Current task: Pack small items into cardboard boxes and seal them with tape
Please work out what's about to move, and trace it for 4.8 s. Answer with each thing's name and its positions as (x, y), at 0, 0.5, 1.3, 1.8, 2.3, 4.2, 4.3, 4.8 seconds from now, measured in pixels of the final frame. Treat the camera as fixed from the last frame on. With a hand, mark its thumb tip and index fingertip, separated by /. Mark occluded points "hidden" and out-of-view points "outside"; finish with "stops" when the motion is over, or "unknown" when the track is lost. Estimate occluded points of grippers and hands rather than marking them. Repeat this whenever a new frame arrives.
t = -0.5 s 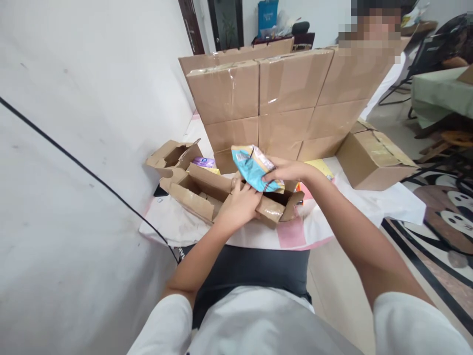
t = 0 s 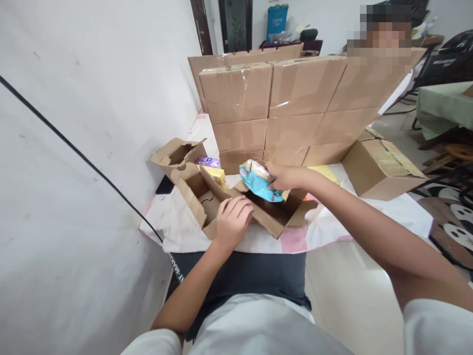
long cardboard box: (271, 209) (280, 209) (271, 203) (272, 206) (282, 198) (299, 206) stops
orange and blue tape dispenser with yellow roll: (293, 181) (293, 181) (293, 181) (293, 181) (348, 211) (329, 255) (327, 261) (334, 268)
left hand: (251, 210)/(253, 208) (266, 207)/(264, 199) (274, 218)/(266, 202) (279, 225)/(279, 200) (291, 226)/(305, 214) (318, 287)/(315, 293) (316, 292)/(313, 299) (322, 290)/(320, 306)
right hand: (272, 193)/(264, 176) (270, 207)/(266, 201) (294, 204)/(298, 194) (304, 186)/(308, 179) (355, 203)/(361, 203) (356, 235)/(338, 238) (353, 238)/(334, 241) (352, 245)/(334, 244)

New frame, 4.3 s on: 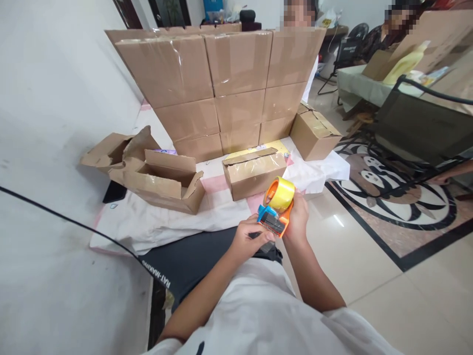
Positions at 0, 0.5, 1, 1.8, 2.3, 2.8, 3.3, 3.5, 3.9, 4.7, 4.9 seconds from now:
long cardboard box: (254, 173) (254, 173) (254, 173) (254, 173) (254, 172) (254, 177) (360, 178) (337, 160) (331, 151) stops
long cardboard box: (164, 182) (164, 182) (164, 182) (164, 182) (164, 182) (164, 182) (164, 182) (164, 182) (164, 182) (193, 205) (211, 174)
yellow snack carton: (176, 159) (176, 159) (176, 159) (176, 159) (176, 159) (176, 159) (176, 159) (176, 159) (176, 159) (176, 159) (166, 163)
orange and blue tape dispenser with yellow roll: (276, 206) (283, 210) (303, 161) (294, 161) stops
strip of clear tape: hidden hidden (249, 215) (253, 207) (244, 166) (247, 170) hidden hidden hidden hidden hidden
left hand: (274, 233)/(274, 241) (278, 230)/(280, 244) (255, 217)/(254, 213) (248, 211)/(236, 197) (246, 187)/(240, 162) (244, 186)/(250, 170) (218, 198)/(225, 198) (193, 201)/(196, 197) (184, 202)/(174, 184) (142, 226)/(154, 216) (167, 180)/(164, 160)
right hand: (295, 185)/(283, 193) (297, 192)/(286, 197) (310, 154)/(304, 157) (260, 200)/(261, 204) (246, 159)/(247, 162) (271, 190)/(268, 157) (356, 198)/(402, 180) (338, 176)/(371, 164) (327, 166)/(365, 156) (215, 177)/(201, 157) (240, 177)/(237, 149)

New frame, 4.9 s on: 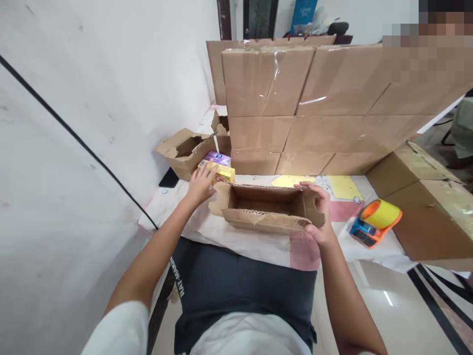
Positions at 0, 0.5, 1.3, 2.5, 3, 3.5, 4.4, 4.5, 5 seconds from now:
long cardboard box: (268, 209) (278, 223) (265, 222) (259, 208) stops
yellow snack carton: (220, 174) (276, 196) (265, 212) hidden hidden hidden hidden hidden hidden
orange and blue tape dispenser with yellow roll: (375, 223) (375, 223) (375, 223) (337, 251) (364, 250) (356, 232) (328, 213) stops
strip of clear tape: hidden hidden hidden hidden (313, 287) (244, 247) (262, 231) (261, 232) (269, 226)
left hand: (214, 188)/(218, 168) (255, 210)/(254, 172) (241, 246)/(254, 219) (299, 250)/(289, 229) (311, 285)/(313, 302) (243, 247)/(248, 250) (264, 241)/(260, 224) (264, 239)/(260, 223) (264, 233)/(259, 223)
right hand: (306, 230)/(308, 189) (315, 232)/(313, 207) (313, 234)/(293, 212) (350, 258)/(343, 245) (390, 254)/(362, 246) (388, 231)/(353, 212) (289, 213)/(286, 215) (279, 234)/(278, 214) (285, 218)/(281, 207)

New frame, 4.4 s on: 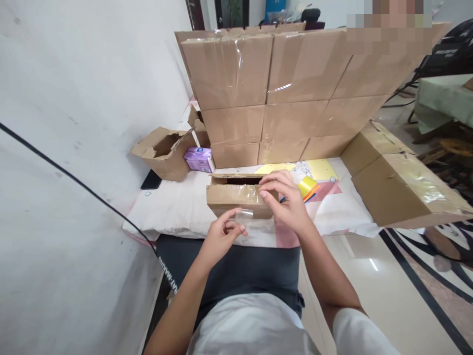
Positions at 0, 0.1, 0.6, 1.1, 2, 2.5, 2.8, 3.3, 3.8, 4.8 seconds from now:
long cardboard box: (240, 195) (240, 195) (240, 195) (245, 193) (242, 194) (242, 195) (237, 196) (231, 206) (469, 249) (376, 151)
strip of clear tape: (245, 216) (243, 217) (247, 209) (244, 185) hidden hidden hidden hidden hidden hidden
small white and blue sticker: (333, 178) (333, 178) (333, 178) (333, 178) (335, 181) (330, 181) (274, 212) (261, 234) hidden hidden
left hand: (246, 225)/(243, 211) (245, 222)/(242, 210) (244, 217)/(242, 209) (246, 206)/(234, 176) (238, 208)/(250, 202) (237, 208)/(247, 202) (231, 211)/(240, 207) (231, 216)/(232, 213) (435, 252)/(453, 252) (185, 221)/(185, 222)
right hand: (262, 194)/(260, 197) (254, 214)/(253, 196) (258, 200)/(253, 189) (249, 176)/(254, 165) (334, 184)/(333, 180) (329, 181)/(333, 184) (277, 210)/(277, 212) (259, 231)/(269, 199) (452, 289)/outside (394, 165)/(386, 164)

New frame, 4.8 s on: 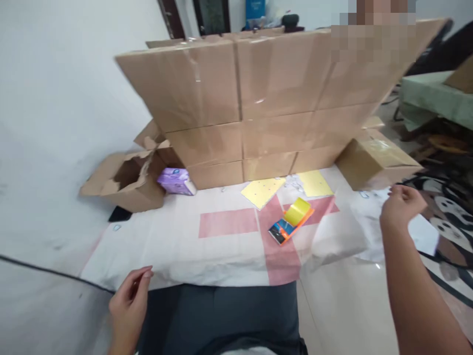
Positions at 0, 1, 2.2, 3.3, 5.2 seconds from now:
cardboard box with notched flaps: (127, 181) (124, 204) (210, 229) (221, 244) (219, 242)
purple tissue pack: (177, 181) (194, 199) outside outside hidden
orange and blue tape dispenser with yellow roll: (291, 221) (291, 221) (291, 221) (291, 221) (327, 302)
left hand: (150, 268)/(153, 267) (127, 242)/(120, 229) (183, 254)/(169, 228) (218, 259)/(212, 239) (190, 287)/(200, 281)
right hand: (394, 180)/(384, 177) (205, 216)/(217, 194) unknown

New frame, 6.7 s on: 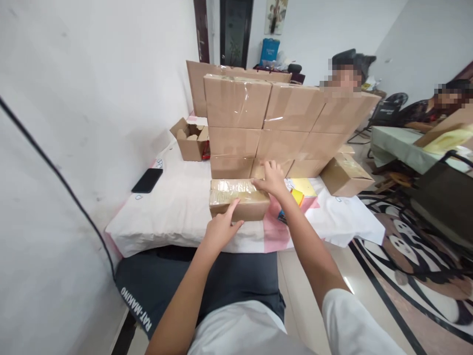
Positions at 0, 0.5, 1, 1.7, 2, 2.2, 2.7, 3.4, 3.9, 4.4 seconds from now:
cardboard box with notched flaps: (239, 199) (275, 209) (362, 202) stops
open cardboard box: (191, 139) (191, 139) (191, 139) (186, 133) (179, 132) (156, 136) (180, 196) (225, 215) (226, 202) (228, 206)
red snack bag: (206, 155) (206, 155) (206, 155) (206, 155) (209, 146) (201, 144) (263, 145) (220, 212) hidden hidden
left hand: (240, 222)/(236, 201) (216, 229)/(207, 214) (202, 231)/(195, 219) (195, 150)/(187, 135) (195, 146)/(188, 140) (182, 156)/(172, 154) (177, 253)/(183, 225) (205, 250)/(186, 214) (197, 213)/(193, 207) (196, 214)/(199, 202)
right hand: (251, 188)/(254, 173) (293, 237)/(313, 215) (356, 212)/(385, 208) (196, 171)/(197, 167) (196, 147)/(203, 146) (193, 152)/(195, 149) (271, 169)/(280, 163) (256, 196)/(248, 190) (264, 189)/(264, 179) (262, 185)/(259, 173)

